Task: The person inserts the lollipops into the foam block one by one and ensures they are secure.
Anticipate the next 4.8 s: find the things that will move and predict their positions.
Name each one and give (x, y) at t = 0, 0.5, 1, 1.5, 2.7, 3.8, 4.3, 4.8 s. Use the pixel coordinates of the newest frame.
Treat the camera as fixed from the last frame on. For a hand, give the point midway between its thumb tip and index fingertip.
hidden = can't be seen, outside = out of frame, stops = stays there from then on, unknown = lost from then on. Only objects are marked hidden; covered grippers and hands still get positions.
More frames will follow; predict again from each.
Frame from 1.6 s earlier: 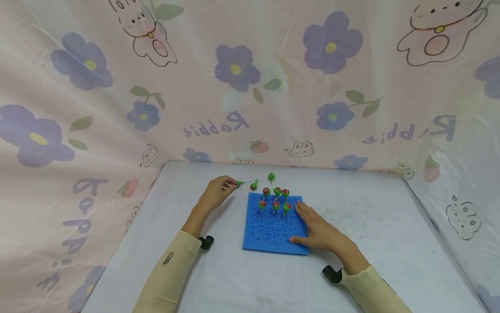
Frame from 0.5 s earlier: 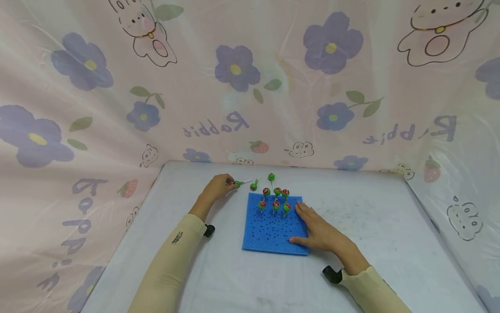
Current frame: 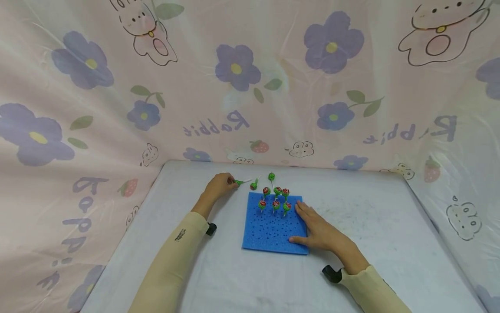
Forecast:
green and red wrapped lollipop: (237, 183) (237, 184) (235, 183) (232, 183) (241, 188) (259, 212) (263, 216) (263, 217)
left hand: (237, 185) (237, 184) (235, 185) (233, 184) (244, 189) (261, 215) (266, 220) (267, 222)

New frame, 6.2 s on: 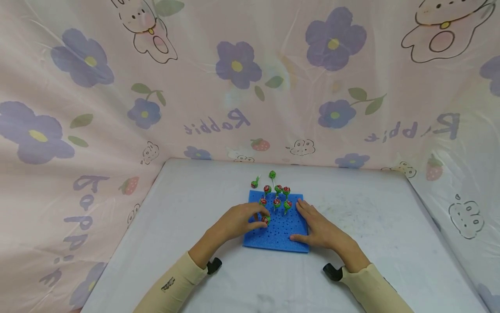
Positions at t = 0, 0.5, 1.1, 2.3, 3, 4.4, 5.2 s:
left hand: (270, 224) (270, 224) (267, 216) (255, 185) (257, 184) (253, 183) (251, 179)

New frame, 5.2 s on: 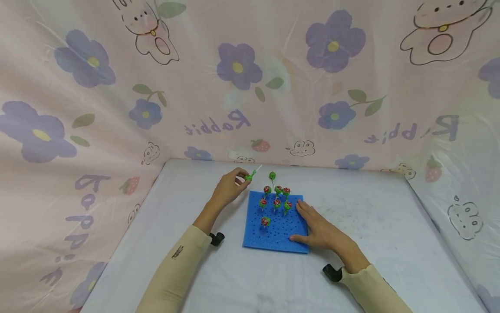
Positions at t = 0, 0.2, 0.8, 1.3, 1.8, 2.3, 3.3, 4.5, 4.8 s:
green and red wrapped lollipop: (249, 178) (250, 178) (257, 181) (263, 190) (270, 202) (274, 210) (276, 216) (277, 219) (276, 220)
left hand: (251, 179) (252, 178) (259, 182) (265, 193) (272, 204) (277, 213) (280, 221) (282, 224) (281, 226)

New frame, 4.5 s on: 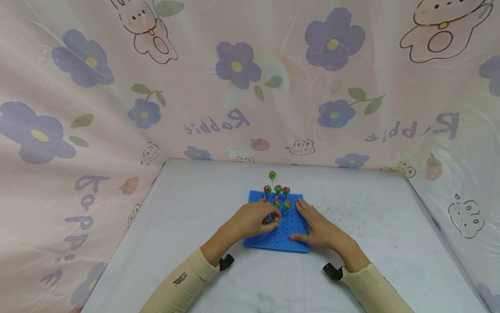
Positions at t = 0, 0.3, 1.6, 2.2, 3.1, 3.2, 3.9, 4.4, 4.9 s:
left hand: (282, 224) (281, 225) (282, 226) (282, 221) (270, 189) (269, 186) (264, 177) (270, 176) (275, 176)

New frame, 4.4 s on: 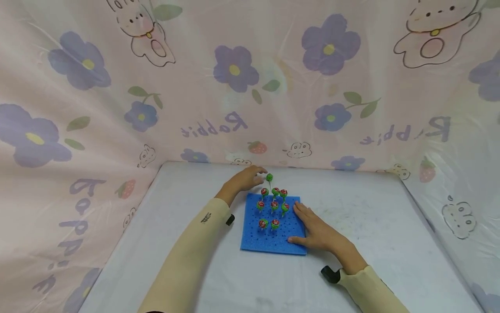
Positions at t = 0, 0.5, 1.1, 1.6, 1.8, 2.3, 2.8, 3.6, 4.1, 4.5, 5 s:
green and red wrapped lollipop: (269, 178) (270, 178) (266, 179) (263, 181) (261, 181) (258, 178) (253, 174) (258, 173) (268, 179) (275, 187) (283, 200)
left hand: (267, 178) (272, 179) (269, 182) (267, 182) (265, 182) (260, 180) (256, 174) (261, 174) (271, 180) (278, 187) (286, 200)

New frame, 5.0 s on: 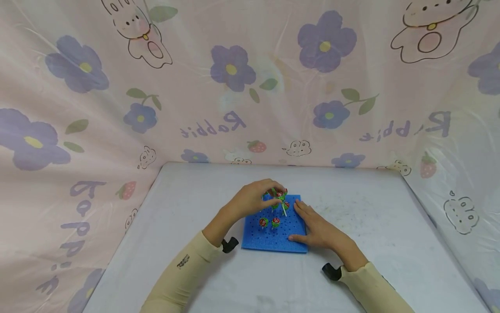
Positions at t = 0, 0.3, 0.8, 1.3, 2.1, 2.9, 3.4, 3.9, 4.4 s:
green and red wrapped lollipop: (281, 198) (283, 204) (286, 211) (286, 214) (286, 215) (288, 217) stops
left hand: (285, 199) (288, 207) (291, 213) (292, 216) (293, 218) (293, 222) stops

